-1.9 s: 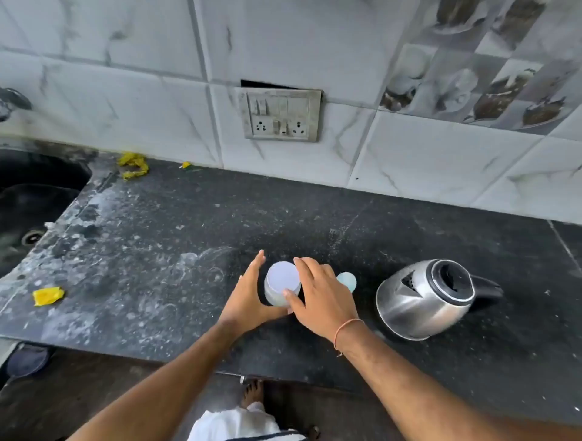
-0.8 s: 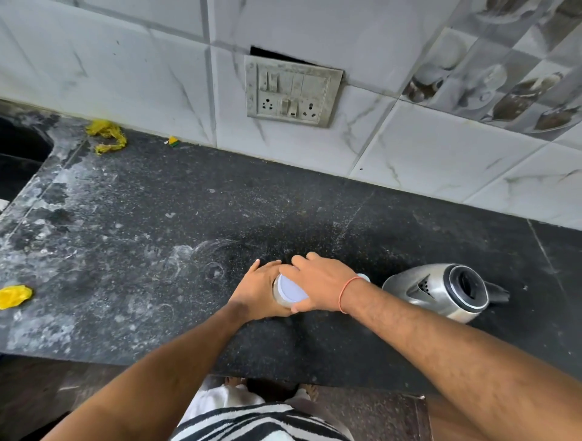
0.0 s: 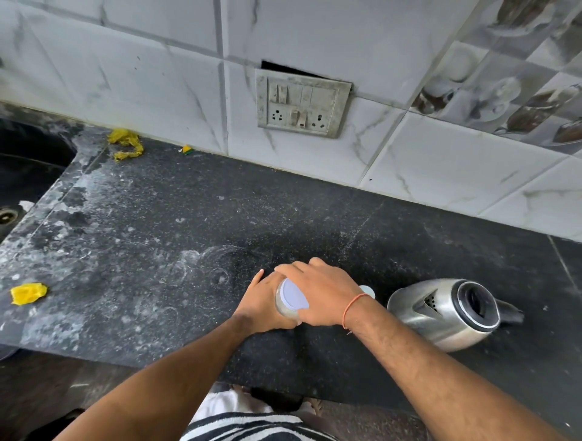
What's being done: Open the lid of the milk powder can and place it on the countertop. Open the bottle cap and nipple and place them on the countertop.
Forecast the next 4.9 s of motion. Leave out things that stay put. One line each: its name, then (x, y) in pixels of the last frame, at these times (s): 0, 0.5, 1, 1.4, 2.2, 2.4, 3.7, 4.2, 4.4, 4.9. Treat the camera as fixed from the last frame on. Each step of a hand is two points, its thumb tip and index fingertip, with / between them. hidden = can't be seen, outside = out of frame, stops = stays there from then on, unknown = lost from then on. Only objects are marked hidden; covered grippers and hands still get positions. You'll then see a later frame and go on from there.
lavender round lid: (295, 293) (295, 292) (295, 293) (299, 289) (285, 345) (269, 339) (253, 320) stops
clear milk powder jar: (285, 306) (283, 302) (284, 305) (286, 304) (295, 295) stops
clear bottle cap: (367, 292) (367, 292) (367, 292) (367, 292) (367, 292) (367, 292) (367, 292) (371, 305) (369, 313) (373, 307)
teal nipple ring: hidden hidden hidden hidden (355, 301) (355, 301) (355, 301) (361, 308) (356, 314) (353, 309)
left hand: (300, 320)/(296, 271) (302, 321)/(299, 274) (301, 322)/(296, 273) (302, 321)/(297, 274) (270, 341)/(274, 345) (254, 337)/(257, 338) (363, 341)/(346, 299) (370, 325)/(370, 306) (370, 330)/(365, 316) (361, 328)/(365, 322)
right hand: (296, 311)/(279, 265) (290, 311)/(283, 265) (293, 311)/(280, 266) (298, 311)/(293, 273) (280, 372)/(295, 327) (271, 368)/(283, 321) (371, 336)/(380, 306) (358, 313)/(368, 297) (355, 320)/(370, 304) (361, 310)/(369, 295)

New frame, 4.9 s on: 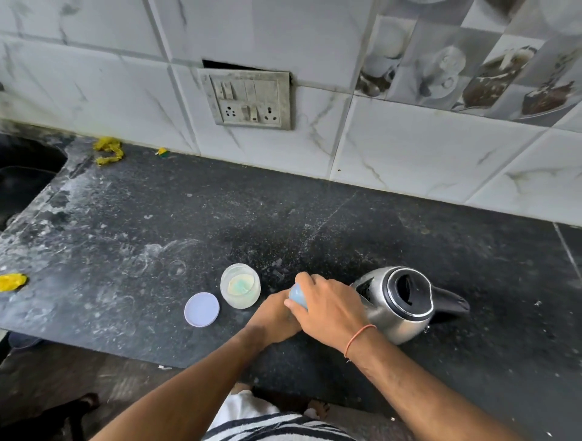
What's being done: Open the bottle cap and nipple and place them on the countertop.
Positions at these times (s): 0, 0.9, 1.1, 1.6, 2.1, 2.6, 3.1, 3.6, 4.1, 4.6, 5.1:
clear bottle cap: (298, 294) (299, 252) (292, 255) stops
teal nipple ring: (297, 299) (284, 316) (283, 316) (276, 308) (279, 318) (277, 315) (278, 309) (278, 311) (278, 312) (290, 272) (300, 243)
clear baby bottle: hidden (278, 324) (276, 325) (276, 323) (276, 320) (276, 318) (273, 316) (274, 316) (275, 316) (283, 314) (279, 319)
left hand: (305, 318)/(306, 312) (289, 332)/(289, 303) (289, 332)/(288, 304) (291, 329)/(290, 318) (290, 331)/(289, 316) (292, 331)/(286, 311) (292, 331)/(292, 316) (291, 331)/(290, 317) (293, 333)/(292, 313) (296, 332)/(293, 305) (287, 342)/(280, 292)
right hand: (286, 297)/(301, 283) (289, 268)/(305, 244) (287, 272)/(304, 239) (259, 309)/(288, 295) (284, 324)/(275, 300) (291, 323)/(275, 294) (274, 316)/(291, 293) (280, 318)/(284, 293) (282, 321)/(279, 291) (286, 284)/(293, 258) (294, 257)/(305, 236)

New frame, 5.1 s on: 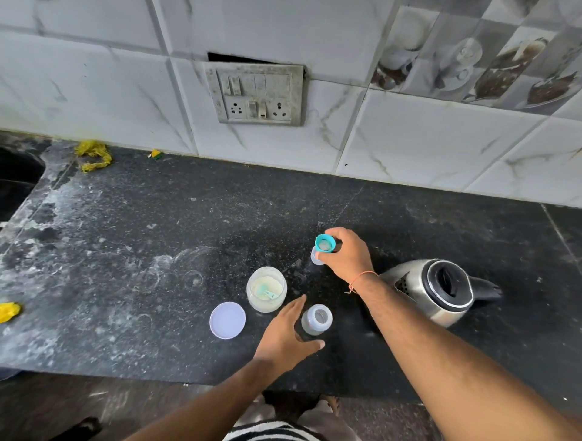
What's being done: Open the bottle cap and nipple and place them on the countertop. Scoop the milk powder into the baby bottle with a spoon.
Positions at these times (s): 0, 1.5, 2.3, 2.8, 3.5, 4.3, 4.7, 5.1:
clear milk powder jar: (266, 289) (281, 269) (279, 271) (273, 265) (277, 267) (281, 263) (281, 267) (278, 273)
small mint measuring spoon: (266, 292) (280, 274) (287, 270) (284, 265) (284, 267) (284, 269) (292, 264) (306, 264)
left hand: (324, 344)/(306, 294) (287, 291)/(273, 247) (289, 291)/(273, 245) (282, 285)/(266, 238) (287, 287)/(274, 240) (289, 286)/(280, 238) (287, 293)/(278, 243) (288, 301)/(276, 251)
right hand: (319, 257)/(327, 235) (291, 294)/(283, 277) (305, 275)/(299, 274) (299, 266)/(289, 252) (299, 270)/(295, 270) (295, 273)/(300, 269) (305, 266)/(314, 256) (323, 265)/(334, 256)

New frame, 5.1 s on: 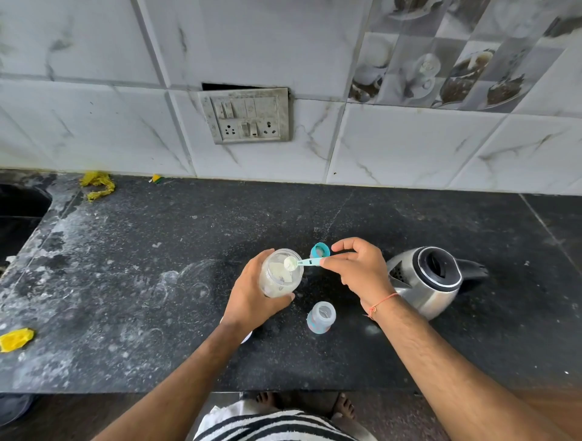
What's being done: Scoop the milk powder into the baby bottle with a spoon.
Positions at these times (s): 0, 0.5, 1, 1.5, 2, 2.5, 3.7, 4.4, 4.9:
clear milk powder jar: (281, 273) (282, 286) stops
small mint measuring spoon: (306, 263) (330, 279) (346, 303) (350, 308) (347, 311) (335, 316) (348, 304) (297, 275) (285, 290)
left hand: (292, 298)/(277, 253) (296, 311)/(280, 271) (304, 343)/(286, 310) (336, 329)/(328, 304) (337, 327)/(325, 303) (338, 327)/(325, 304) (337, 330)/(326, 304) (332, 326)/(330, 316) (340, 327)/(332, 302)
right hand: (322, 260)/(331, 251) (350, 283)/(361, 274) (366, 307)/(376, 302) (371, 312)/(381, 308) (367, 311)/(375, 305) (356, 315)/(356, 324) (369, 306)/(377, 299) (311, 275)/(311, 265) (348, 281)/(346, 273)

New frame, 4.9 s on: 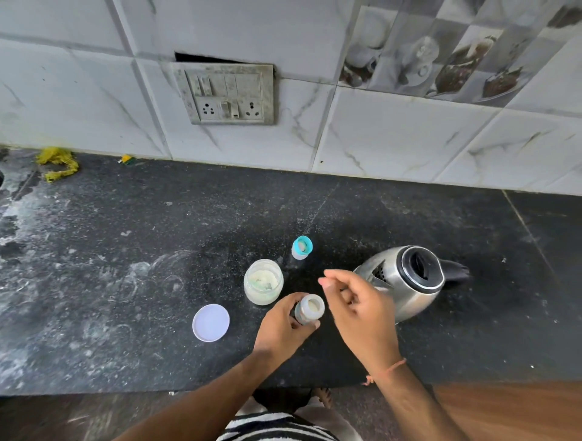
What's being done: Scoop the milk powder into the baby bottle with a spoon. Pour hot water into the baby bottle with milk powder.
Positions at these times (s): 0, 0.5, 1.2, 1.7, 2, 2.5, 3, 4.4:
clear baby bottle: (308, 309) (316, 311) (332, 311) (352, 297) (348, 290) (339, 288) (336, 286) (331, 285)
steel electric kettle: (403, 281) (403, 281) (410, 291) (402, 293) (411, 297) (408, 296) (408, 297) (403, 296)
left hand: (319, 325)/(312, 299) (321, 325)/(320, 303) (338, 320)/(332, 297) (359, 306)/(354, 286) (359, 298)/(351, 278) (349, 295)/(342, 274) (346, 294)/(342, 275) (344, 294)/(333, 272)
right hand: (329, 283)/(327, 273) (496, 276)/(486, 269) (465, 249)/(440, 287) (447, 258)/(442, 278) (456, 258)/(447, 284) (453, 258)/(452, 287) (450, 259)/(446, 287) (448, 260)/(442, 285)

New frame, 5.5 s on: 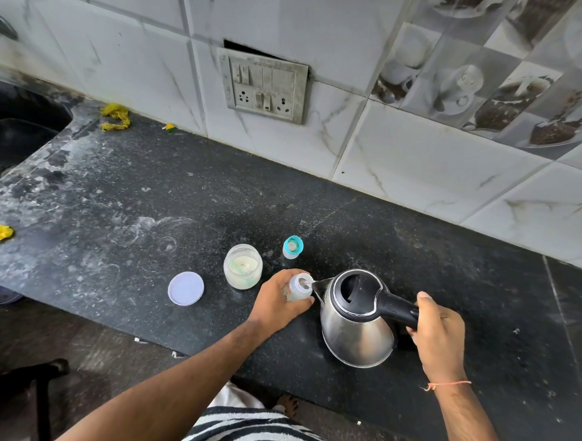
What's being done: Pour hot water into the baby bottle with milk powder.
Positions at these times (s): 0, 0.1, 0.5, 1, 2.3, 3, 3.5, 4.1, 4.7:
steel electric kettle: (356, 316) (356, 316) (356, 317) (355, 317) (354, 315) (353, 316) (353, 316) (353, 316) (367, 324)
left hand: (312, 299)/(308, 276) (312, 300)/(308, 276) (310, 300)/(307, 277) (311, 301)/(306, 276) (309, 300)/(305, 276) (309, 301)/(304, 277) (310, 302)/(305, 278) (310, 302)/(305, 277) (322, 309)/(317, 281)
right hand: (421, 295)/(415, 329) (420, 295)/(414, 329) (420, 295)/(412, 327) (418, 293)/(412, 327) (416, 291)/(413, 329) (414, 292)/(405, 324) (414, 294)/(405, 327) (415, 293)/(405, 328) (443, 319)/(425, 332)

